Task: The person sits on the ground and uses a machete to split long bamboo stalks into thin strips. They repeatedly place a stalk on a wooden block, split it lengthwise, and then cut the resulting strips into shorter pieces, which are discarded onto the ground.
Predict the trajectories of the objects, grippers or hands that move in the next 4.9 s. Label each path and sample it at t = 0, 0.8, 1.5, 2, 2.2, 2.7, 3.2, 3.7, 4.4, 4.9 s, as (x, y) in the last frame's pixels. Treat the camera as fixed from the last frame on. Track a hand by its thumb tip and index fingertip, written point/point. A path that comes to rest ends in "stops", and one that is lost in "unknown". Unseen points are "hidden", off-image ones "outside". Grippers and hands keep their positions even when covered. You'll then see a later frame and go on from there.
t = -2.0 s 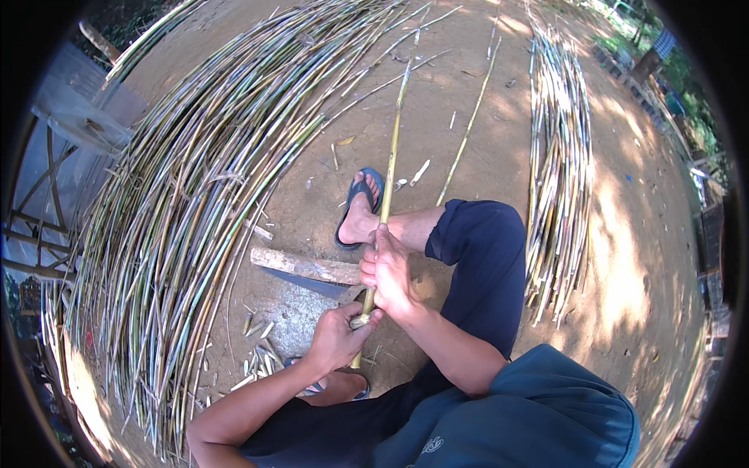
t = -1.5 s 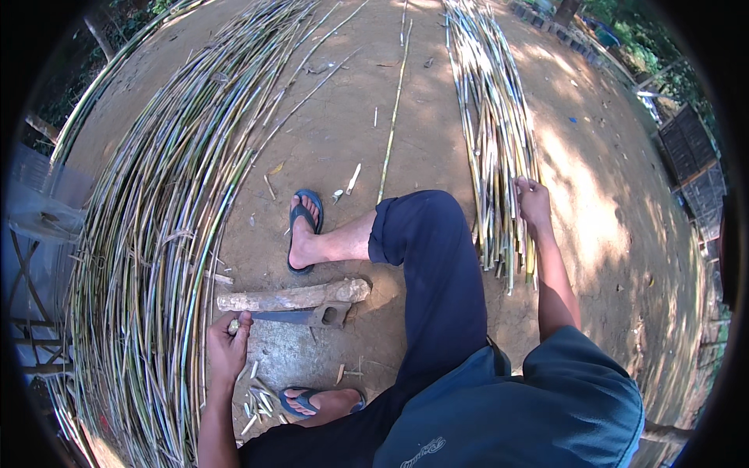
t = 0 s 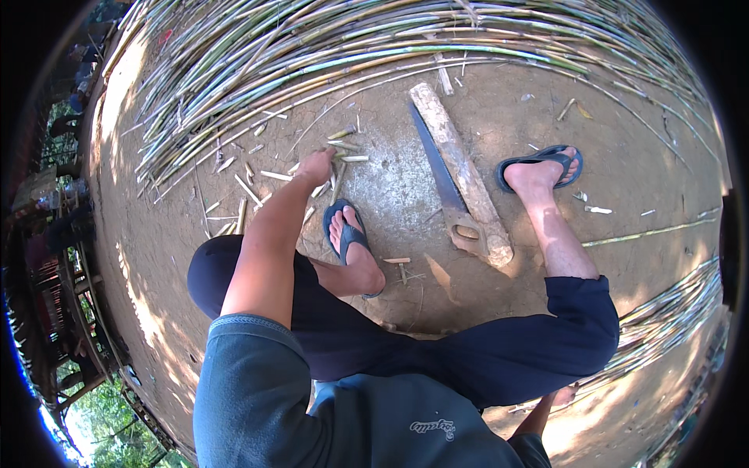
long pale bamboo stalk: (363, 80) (439, 80) (469, 124) (509, 131) (522, 107) (485, 122) (533, 121) (484, 112) (466, 130) (487, 155)
hand saw with wooden handle: (448, 193) (448, 193) (448, 193) (448, 193) (448, 193) (448, 193) (440, 202) (455, 251) (461, 276) (423, 272)
left hand: (327, 162)/(333, 149) (322, 117)/(319, 112) (441, 152)/(443, 134) (340, 162)/(328, 161) (309, 157)/(297, 157) (355, 144)/(356, 133) (345, 131)/(336, 117) (324, 137)/(313, 135) (353, 159)/(342, 153) (380, 184)/(371, 181)
right hand: (572, 371)/(578, 383) (604, 373)/(608, 378) (593, 171)/(571, 155) (664, 162)/(654, 156) (665, 136)/(654, 132) (456, 258)/(457, 239) (449, 257)/(451, 251) (444, 296)/(456, 303) (460, 343)/(463, 336) (444, 324)/(446, 316)

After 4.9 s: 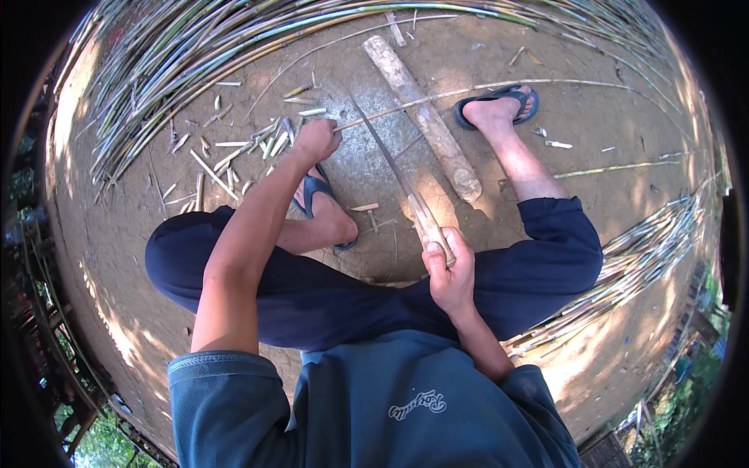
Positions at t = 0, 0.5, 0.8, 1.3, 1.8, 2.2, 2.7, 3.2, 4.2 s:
long pale bamboo stalk: (442, 95) (435, 95) (440, 102) (440, 106) (437, 111) (440, 109) (438, 112) (437, 100) (418, 105)
hand saw with wooden handle: (401, 181) (390, 199) (392, 205) (388, 188) (379, 162) (388, 172) (381, 159) (382, 160) (393, 173)
left hand: (339, 134)/(329, 133) (331, 127)/(326, 131) (339, 134)/(338, 137) (349, 141)/(347, 143) (355, 145)/(354, 147) (354, 145)/(353, 146) (356, 145)/(355, 145) (352, 133)/(351, 136) (349, 130)/(350, 133)
right hand: (430, 246)/(430, 239) (415, 257)/(430, 270) (415, 262)/(429, 279) (412, 237)/(423, 253) (408, 219)/(414, 223) (412, 226)/(418, 231) (408, 209)/(411, 209) (422, 200)/(417, 215) (432, 218)/(426, 227)

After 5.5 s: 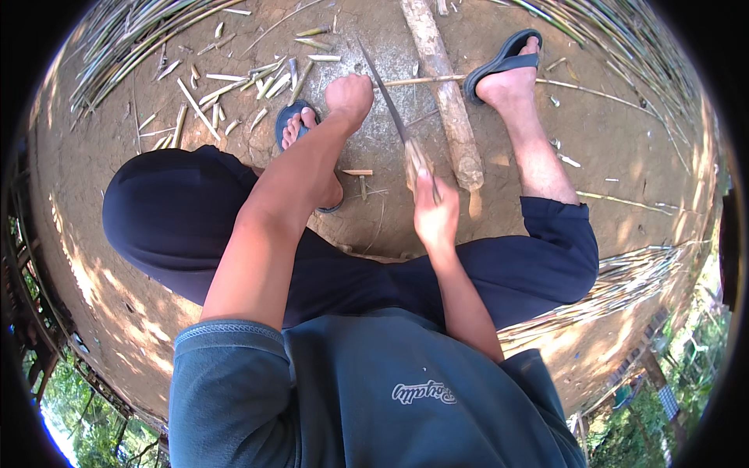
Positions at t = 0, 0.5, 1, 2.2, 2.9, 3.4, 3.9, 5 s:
long pale bamboo stalk: (448, 78) (448, 78) (450, 79) (453, 78) (454, 78) (455, 78) (457, 79) (464, 84)
hand saw with wooden handle: (398, 123) (399, 128) (401, 134) (404, 119) (420, 161) (417, 159) (428, 124) (413, 160)
left hand: (361, 85)/(359, 89) (361, 84)/(358, 89) (360, 84)/(358, 88) (369, 91)/(364, 94) (364, 90)/(360, 94) (366, 91)/(361, 95) (371, 93)/(368, 88) (366, 106)/(355, 100)
right hand: (424, 175)/(421, 193) (422, 186)/(418, 197) (425, 192)/(423, 208) (426, 162)/(423, 182) (441, 221)/(439, 231) (437, 212)/(434, 222) (445, 186)/(439, 202) (426, 215)/(429, 227)

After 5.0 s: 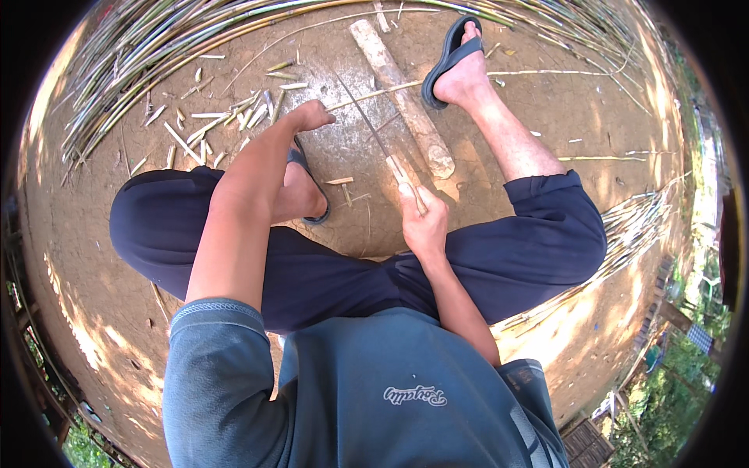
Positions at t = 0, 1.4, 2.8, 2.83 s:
long pale bamboo stalk: (412, 84) (409, 104) (403, 101) (405, 100)
hand saw with wooden handle: (380, 143) (374, 188) (376, 174) (378, 175)
left hand: (333, 123)/(322, 121) (344, 158)/(333, 156) (340, 154)/(330, 150) (340, 154)/(331, 149)
right hand: (403, 187)/(409, 201) (398, 221)/(410, 238) (404, 209)/(409, 218) (407, 213)/(412, 223)

